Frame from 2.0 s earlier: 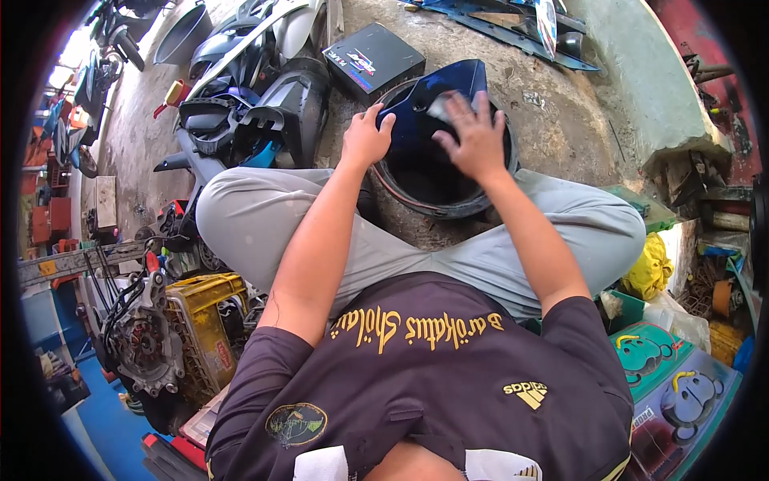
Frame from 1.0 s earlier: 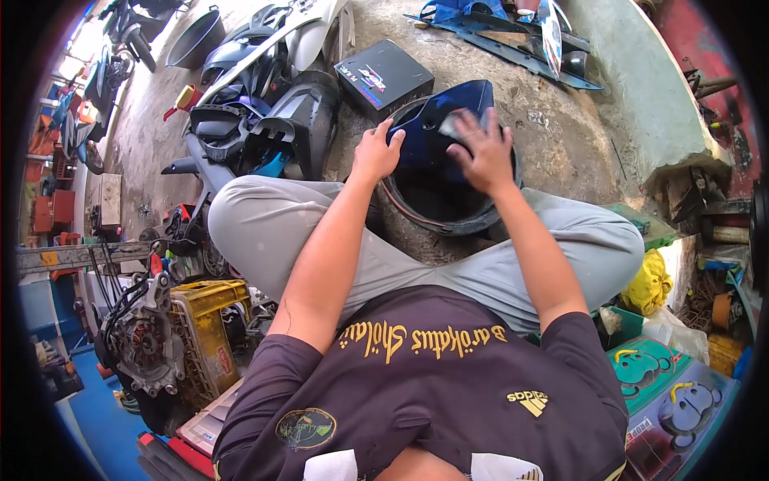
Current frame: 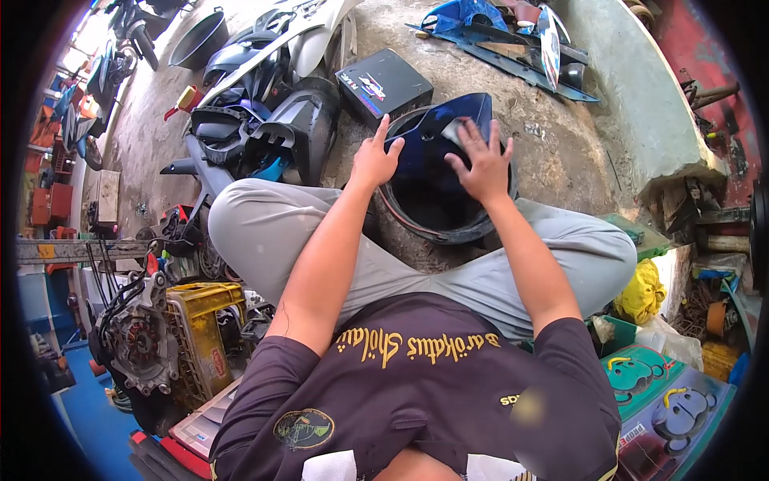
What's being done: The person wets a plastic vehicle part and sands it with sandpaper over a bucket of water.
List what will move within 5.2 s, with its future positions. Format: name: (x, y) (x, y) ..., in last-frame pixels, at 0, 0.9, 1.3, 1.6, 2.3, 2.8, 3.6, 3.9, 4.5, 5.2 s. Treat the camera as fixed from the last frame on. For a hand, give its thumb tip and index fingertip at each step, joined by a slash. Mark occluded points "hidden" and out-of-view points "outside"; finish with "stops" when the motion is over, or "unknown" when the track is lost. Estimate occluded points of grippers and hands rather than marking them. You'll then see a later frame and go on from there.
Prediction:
small grey sandpaper piece: (455, 131) (434, 148) (455, 131) (447, 134) (429, 144) (457, 115) (435, 119) (449, 111) (436, 125) (421, 148)
left hand: (400, 140)/(384, 114) (400, 141)/(388, 120) (400, 141)/(389, 121) (400, 141)/(389, 124) stops
right hand: (446, 157)/(460, 128) (432, 176)/(438, 144) (442, 162)/(462, 127) (437, 165)/(456, 130) (425, 173)/(435, 139) (440, 140)/(460, 112) (424, 146)/(442, 114) (435, 133)/(457, 103) (430, 151)/(442, 120) (424, 173)/(427, 145)

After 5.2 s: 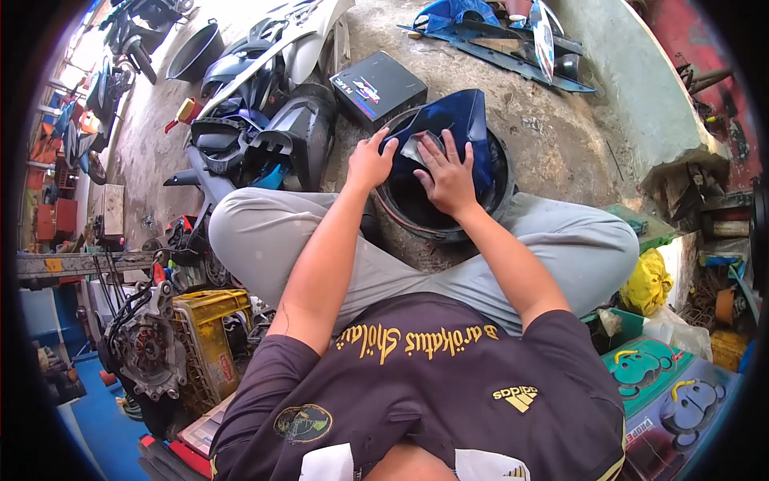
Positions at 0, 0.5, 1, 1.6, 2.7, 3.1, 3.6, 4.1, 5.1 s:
small grey sandpaper piece: (415, 148) (419, 141) (451, 123) (449, 146) (431, 155) (449, 138) (444, 142) (429, 153) (429, 150)
right hand: (419, 173)/(421, 145) (422, 163)/(426, 137) (442, 146)/(458, 122) (443, 179)/(461, 141) (432, 193)/(444, 147) (436, 176)/(458, 135) (433, 182)/(452, 139) (424, 190)/(437, 147) (426, 190)/(438, 146)

